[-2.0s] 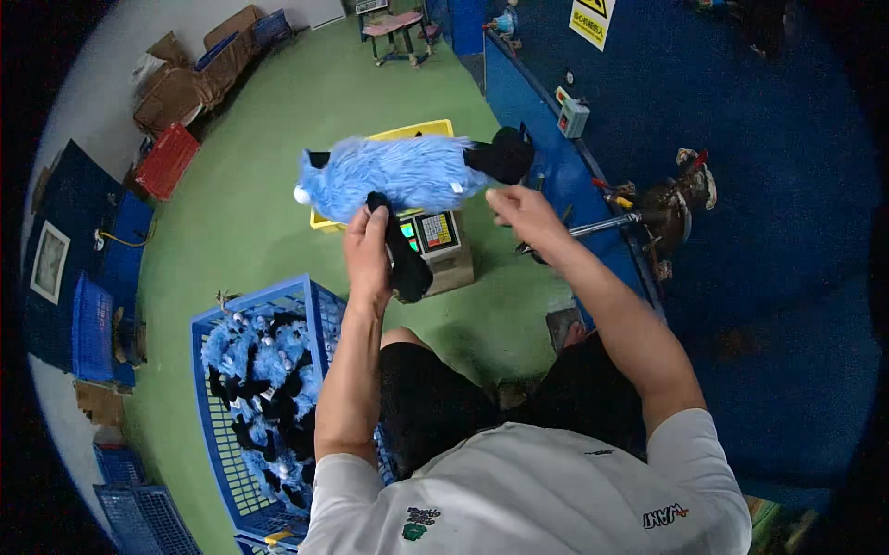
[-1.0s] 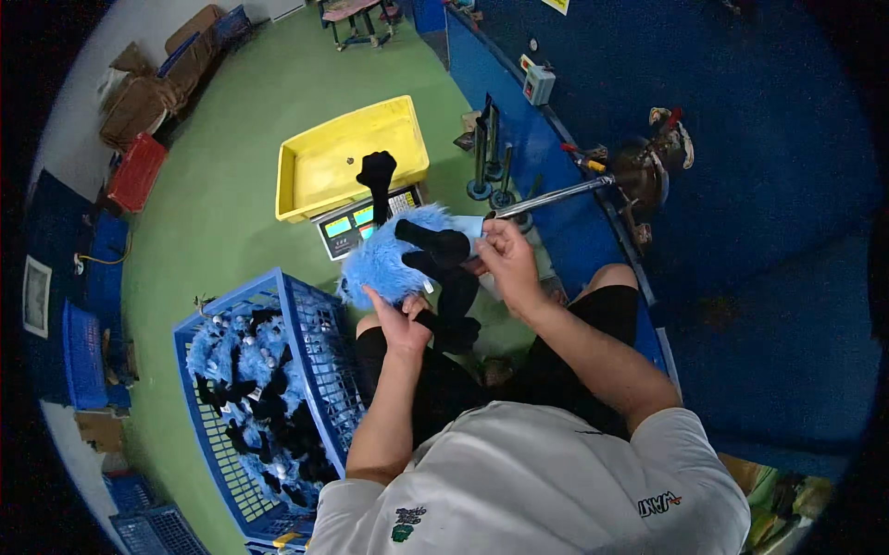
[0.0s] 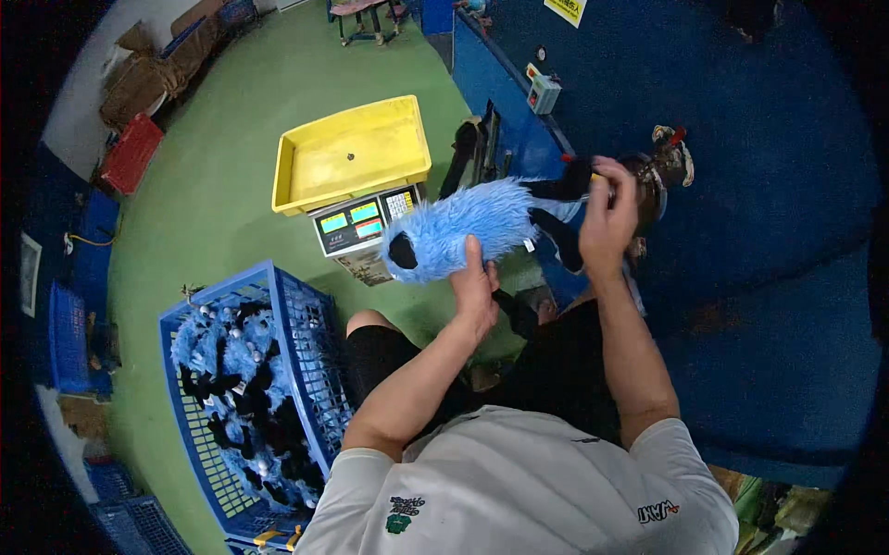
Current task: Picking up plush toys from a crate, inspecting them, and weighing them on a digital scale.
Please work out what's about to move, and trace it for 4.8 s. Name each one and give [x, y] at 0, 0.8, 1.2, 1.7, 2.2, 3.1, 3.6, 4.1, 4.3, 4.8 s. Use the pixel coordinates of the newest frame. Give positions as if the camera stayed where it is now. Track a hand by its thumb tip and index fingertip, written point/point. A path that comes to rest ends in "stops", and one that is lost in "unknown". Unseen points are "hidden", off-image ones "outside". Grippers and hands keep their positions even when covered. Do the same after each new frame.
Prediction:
blue furry plush toy with black limbs: [463, 229] [498, 218] [411, 233] [205, 463] outside outside outside hidden hidden hidden
left hand: [471, 240]/[478, 246] [519, 231]/[521, 242] [402, 252]/[412, 272] [207, 476]/[220, 464] [292, 516]/[298, 523] [322, 461]/[330, 467] [321, 441]/[331, 447] [309, 393]/[308, 396] [314, 374]/[304, 376] [311, 342]/[310, 340]
right hand: [592, 179]/[598, 169] [547, 171]/[558, 183] [497, 181]/[497, 180] [510, 186]/[512, 178] [494, 155]/[492, 147] [491, 161]/[495, 158] [513, 170]/[511, 159] [517, 188]/[530, 192] [524, 187]/[533, 195] [521, 194]/[528, 200]

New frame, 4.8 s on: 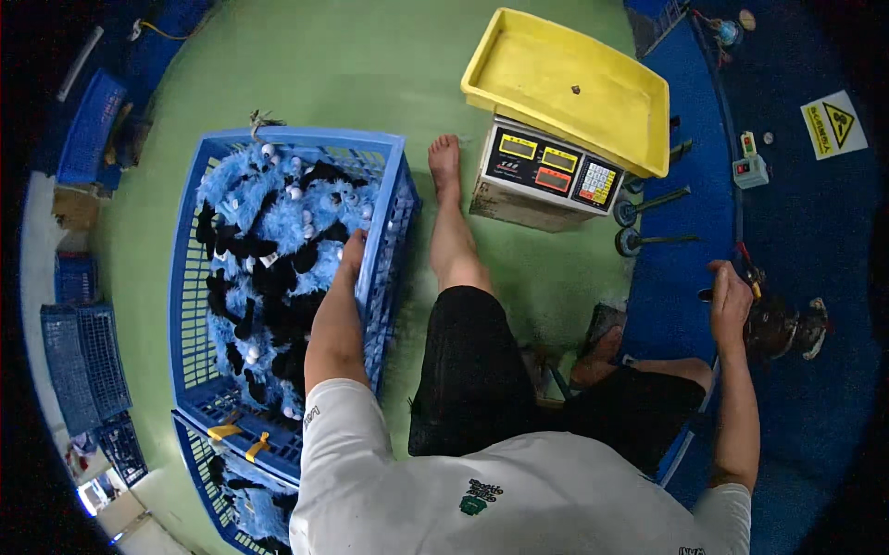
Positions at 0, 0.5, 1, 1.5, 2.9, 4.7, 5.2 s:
blue furry plush toy with black limbs: [325, 264] [325, 201] [675, 260] [629, 290] [721, 290] [732, 320] [734, 302]
left hand: [372, 239]/[369, 235] [267, 211]/[285, 172] [698, 259]/[735, 199] [620, 269]/[635, 264] [669, 278]/[667, 254] [687, 278]/[685, 271] [651, 266]/[646, 265]
right hand: [720, 269]/[711, 269] [706, 260]/[707, 265] [657, 325]/[653, 292] [665, 324]/[665, 306] [765, 311]/[774, 307] [710, 289]/[716, 282] [722, 291]/[728, 287]

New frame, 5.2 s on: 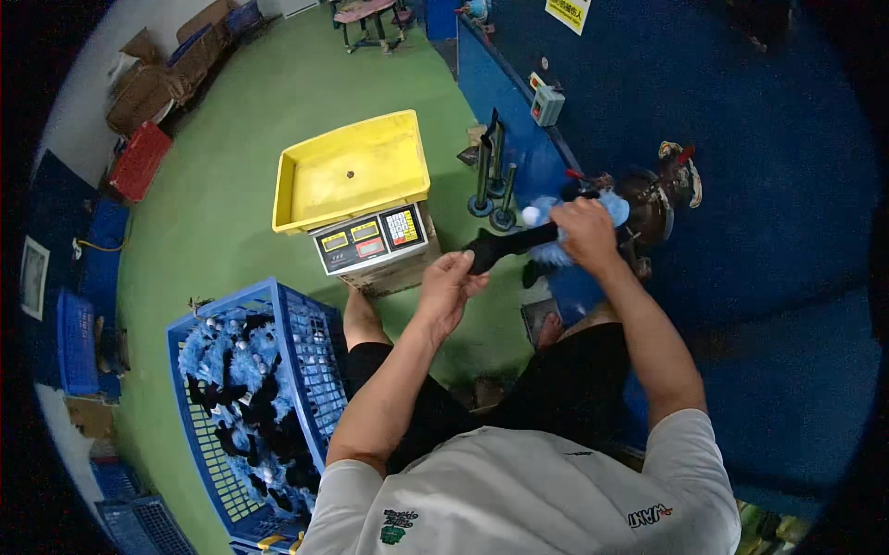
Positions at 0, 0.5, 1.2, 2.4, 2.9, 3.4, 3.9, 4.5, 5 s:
blue furry plush toy with black limbs: [569, 229] [569, 240] [567, 241] [538, 245] [500, 263] [532, 248] [564, 239] stops
left hand: [463, 258]/[468, 259] [479, 243]/[484, 245] [478, 260]/[482, 257] [422, 291]/[429, 290] [444, 256]/[464, 256] [492, 281]/[486, 276] [550, 269]/[552, 272] [477, 266]/[494, 258] [481, 265]/[472, 242]
right hand: [560, 227]/[560, 221] [542, 232]/[544, 226] [547, 229]/[547, 225] [497, 242]/[499, 238] [538, 294]/[526, 278] [587, 221]/[596, 202] [522, 234]/[514, 185] [547, 244]/[550, 226] [547, 241]/[547, 223]

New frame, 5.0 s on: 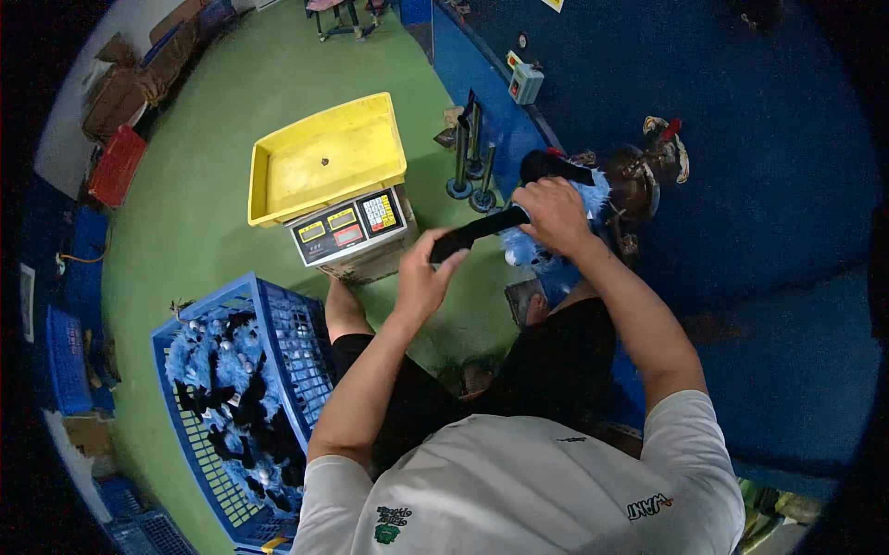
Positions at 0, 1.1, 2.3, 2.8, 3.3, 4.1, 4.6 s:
blue furry plush toy with black limbs: [547, 222] [522, 237] [499, 223] [494, 220] [491, 216] [497, 220] [498, 216]
left hand: [460, 250]/[450, 227] [388, 280]/[391, 272] [447, 233]/[441, 221] [435, 237]/[433, 233] [307, 451]/[302, 455] [310, 459]/[301, 463] [305, 451]/[293, 453]
right hand: [528, 222]/[527, 203] [468, 248]/[475, 225] [498, 226]/[485, 205] [492, 213]/[488, 203] [487, 209]/[484, 201] [490, 209]/[495, 206] [489, 206]/[486, 193]

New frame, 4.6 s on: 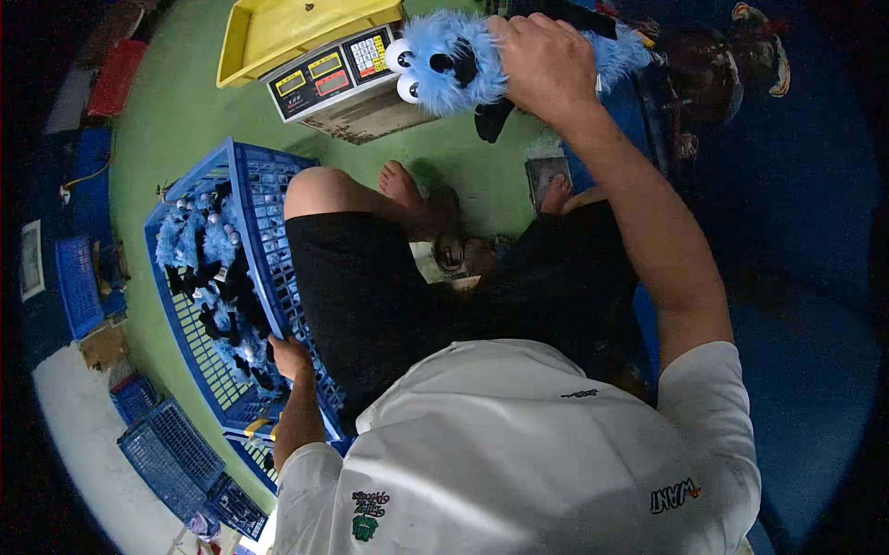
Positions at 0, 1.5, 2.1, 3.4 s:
blue furry plush toy with black limbs: [517, 61] [519, 65] [534, 74] [512, 58]
left hand: [285, 326]/[273, 328] [427, 57]/[437, 41] [456, 94]/[447, 82] [425, 53]/[430, 36]
right hand: [505, 47]/[502, 30] [511, 66]/[516, 53] [526, 72]/[524, 53] [515, 61]/[509, 41]

